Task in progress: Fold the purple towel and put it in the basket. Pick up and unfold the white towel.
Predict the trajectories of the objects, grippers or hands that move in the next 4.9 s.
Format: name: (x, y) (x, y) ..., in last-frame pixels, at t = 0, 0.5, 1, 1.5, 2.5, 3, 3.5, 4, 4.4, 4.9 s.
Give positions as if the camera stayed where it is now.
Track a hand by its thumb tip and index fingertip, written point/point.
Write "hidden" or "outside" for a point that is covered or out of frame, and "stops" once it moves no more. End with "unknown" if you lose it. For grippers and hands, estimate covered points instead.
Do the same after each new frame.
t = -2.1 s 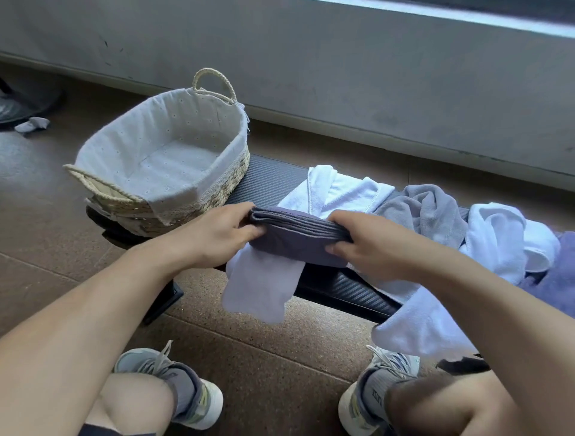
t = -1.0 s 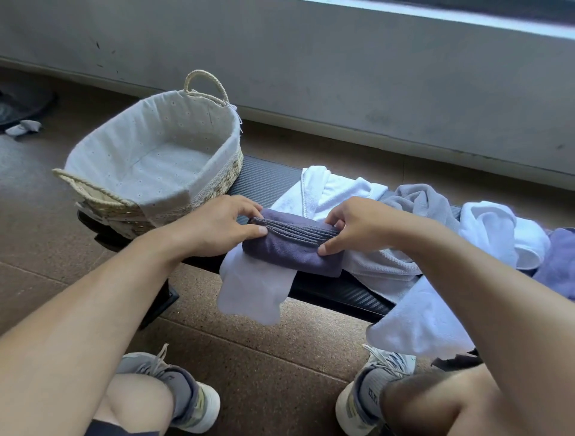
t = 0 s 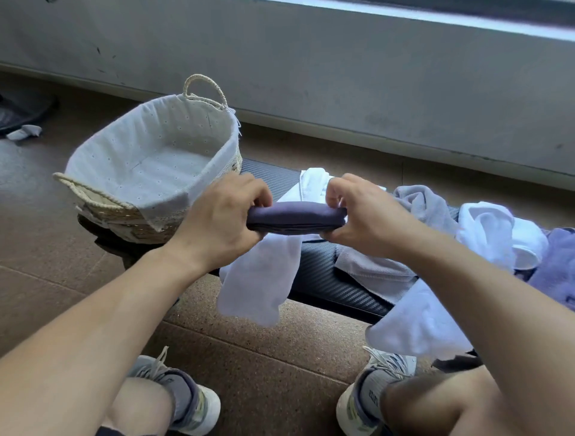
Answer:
purple towel: (296, 218) (290, 253) (293, 225) (276, 185) (121, 134) (142, 185) (137, 184) stops
white towel: (277, 247) (277, 247) (277, 247) (277, 247) (277, 247) (277, 247) (277, 247) (277, 247) (290, 229) (289, 220)
left hand: (261, 227)/(266, 210) (279, 263)/(273, 221) (281, 245)/(263, 227) (271, 201)/(251, 192) (77, 137)/(71, 134) (80, 150)/(60, 131) (80, 142)/(59, 110) (268, 231)/(268, 214) (300, 240)/(284, 223) (278, 213)/(277, 191)
right hand: (321, 232)/(333, 208) (307, 266)/(317, 227) (312, 225)/(315, 206) (285, 195)/(280, 187) (140, 115)/(134, 116) (141, 168)/(153, 160) (162, 147)/(138, 135) (317, 200)/(311, 192) (310, 217)/(297, 203) (304, 175)/(322, 184)

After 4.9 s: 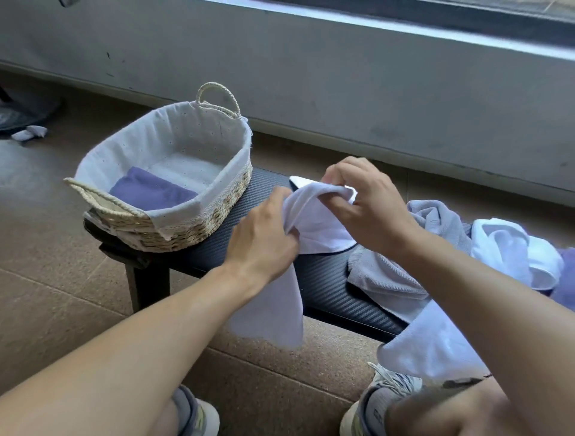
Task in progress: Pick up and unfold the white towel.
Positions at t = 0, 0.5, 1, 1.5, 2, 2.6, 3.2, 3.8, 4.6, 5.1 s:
white towel: (305, 234) (301, 227) (325, 260) (326, 275) (307, 276) (313, 255) (304, 260) (303, 239) (297, 255) (302, 267)
left hand: (292, 225)/(291, 202) (232, 192)/(258, 182) (280, 218)/(285, 226) (268, 286)/(253, 269) (287, 194)/(283, 208) (289, 221)/(298, 216) (289, 211)/(272, 192) (284, 196)/(271, 188) (299, 203)/(295, 210) (298, 208)/(302, 208)
right hand: (321, 188)/(339, 197) (366, 215)/(400, 207) (401, 142)/(408, 155) (375, 234)/(395, 230) (314, 259)/(328, 211) (326, 211)/(325, 202) (310, 236)/(312, 204) (376, 164)/(387, 147) (323, 191)/(321, 197) (303, 205)/(312, 214)

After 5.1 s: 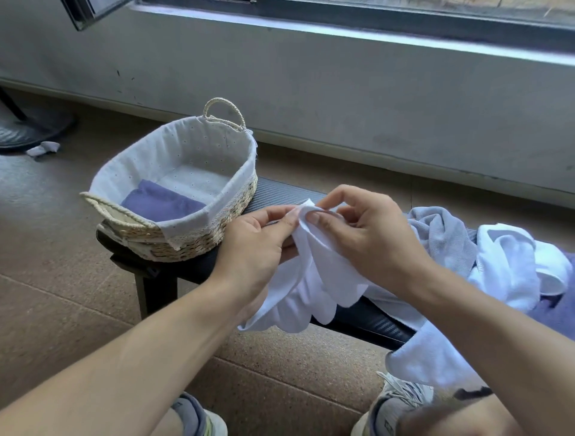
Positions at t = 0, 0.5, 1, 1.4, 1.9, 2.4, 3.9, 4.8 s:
white towel: (307, 274) (316, 277) (318, 282) (308, 281) (301, 284) (288, 276) (332, 272) (347, 288)
left hand: (302, 216)/(307, 216) (296, 223)/(314, 210) (315, 232)/(322, 225) (304, 247)/(310, 248) (287, 241)/(296, 241) (231, 160)/(238, 167) (241, 169)/(243, 165) (243, 229)/(242, 243)
right hand: (308, 214)/(316, 222) (308, 231)/(319, 223) (308, 231)/(323, 230) (315, 273)/(318, 250) (299, 278)/(328, 252) (318, 244)/(338, 239) (407, 223)/(411, 228) (494, 278)/(469, 275)

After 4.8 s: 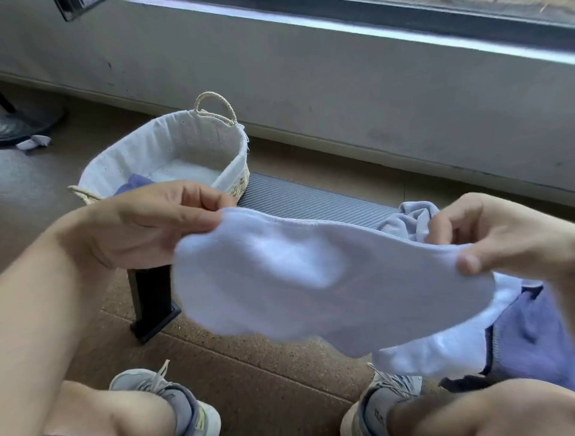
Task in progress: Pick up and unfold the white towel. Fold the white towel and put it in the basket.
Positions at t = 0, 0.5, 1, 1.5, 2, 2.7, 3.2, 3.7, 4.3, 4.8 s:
white towel: (328, 279) (328, 259) (312, 223) (307, 251) (306, 256) (311, 258) (312, 258) (327, 249) (337, 264) (348, 249)
left hand: (227, 222)/(227, 235) (246, 185)/(240, 194) (234, 141)/(227, 148) (231, 219)/(232, 214) (222, 243)/(227, 242) (237, 250)/(227, 241) (258, 257)/(253, 239) (260, 236)/(262, 195) (294, 286)/(282, 262) (274, 224)/(274, 241)
right hand: (467, 268)/(447, 266) (395, 184)/(402, 188) (402, 149)/(411, 149) (369, 235)/(380, 228) (353, 299)/(367, 282) (380, 230)/(411, 227) (361, 251)/(393, 252) (379, 231)/(368, 223) (396, 218)/(393, 207) (415, 197)/(409, 196)

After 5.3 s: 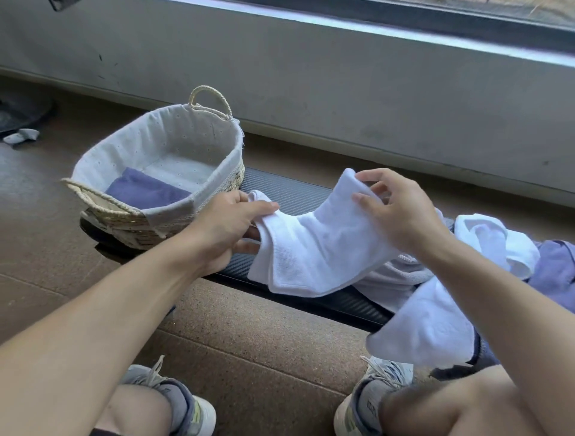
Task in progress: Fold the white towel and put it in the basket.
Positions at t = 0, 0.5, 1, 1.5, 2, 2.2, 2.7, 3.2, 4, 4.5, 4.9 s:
white towel: (323, 245) (317, 246) (339, 226) (325, 245) (315, 255) (308, 251) (311, 257) (310, 263) (312, 257) (322, 249) (317, 239)
left hand: (278, 204)/(268, 208) (272, 207)/(263, 204) (280, 203)/(274, 206) (300, 227)/(291, 175) (291, 234)/(288, 241) (282, 230)/(280, 237) (296, 215)/(297, 239) (298, 228)/(296, 239) (292, 225)/(309, 226) (303, 228)/(307, 213) (299, 211)/(282, 223)
right hand: (355, 192)/(354, 178) (341, 193)/(334, 170) (269, 291)/(278, 227) (317, 239)/(314, 218) (298, 224)/(309, 205) (302, 252)/(305, 212) (303, 226)/(322, 222) (300, 239)/(309, 232) (303, 229)/(314, 225) (310, 212)/(319, 207) (323, 190)/(335, 193)

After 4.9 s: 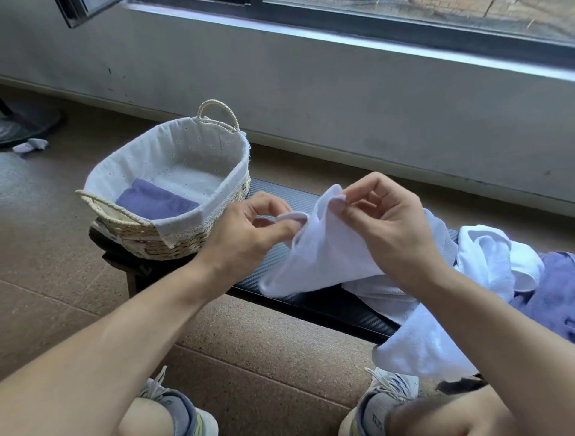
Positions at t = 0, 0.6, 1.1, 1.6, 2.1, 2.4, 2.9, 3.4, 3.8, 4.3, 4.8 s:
white towel: (325, 252) (326, 283) (318, 286) (318, 290) (319, 279) (320, 290) (324, 277) (314, 348) (313, 294) (327, 285) (322, 283)
left hand: (308, 224)/(290, 236) (248, 249)/(265, 226) (310, 226)/(314, 228) (314, 222)/(319, 229) (317, 231)/(307, 250) (334, 270)/(299, 256) (318, 261)/(278, 260) (293, 323)/(250, 322) (277, 262)/(243, 253) (256, 218)/(243, 227) (264, 213)/(259, 219)
right hand: (331, 203)/(342, 206) (356, 197)/(363, 200) (322, 226)/(330, 221) (320, 227)/(329, 221) (348, 215)/(343, 199) (350, 238)/(351, 238) (356, 208)/(368, 219) (366, 332)/(375, 323) (370, 228)/(385, 230) (390, 225)/(397, 226) (385, 233)/(401, 233)

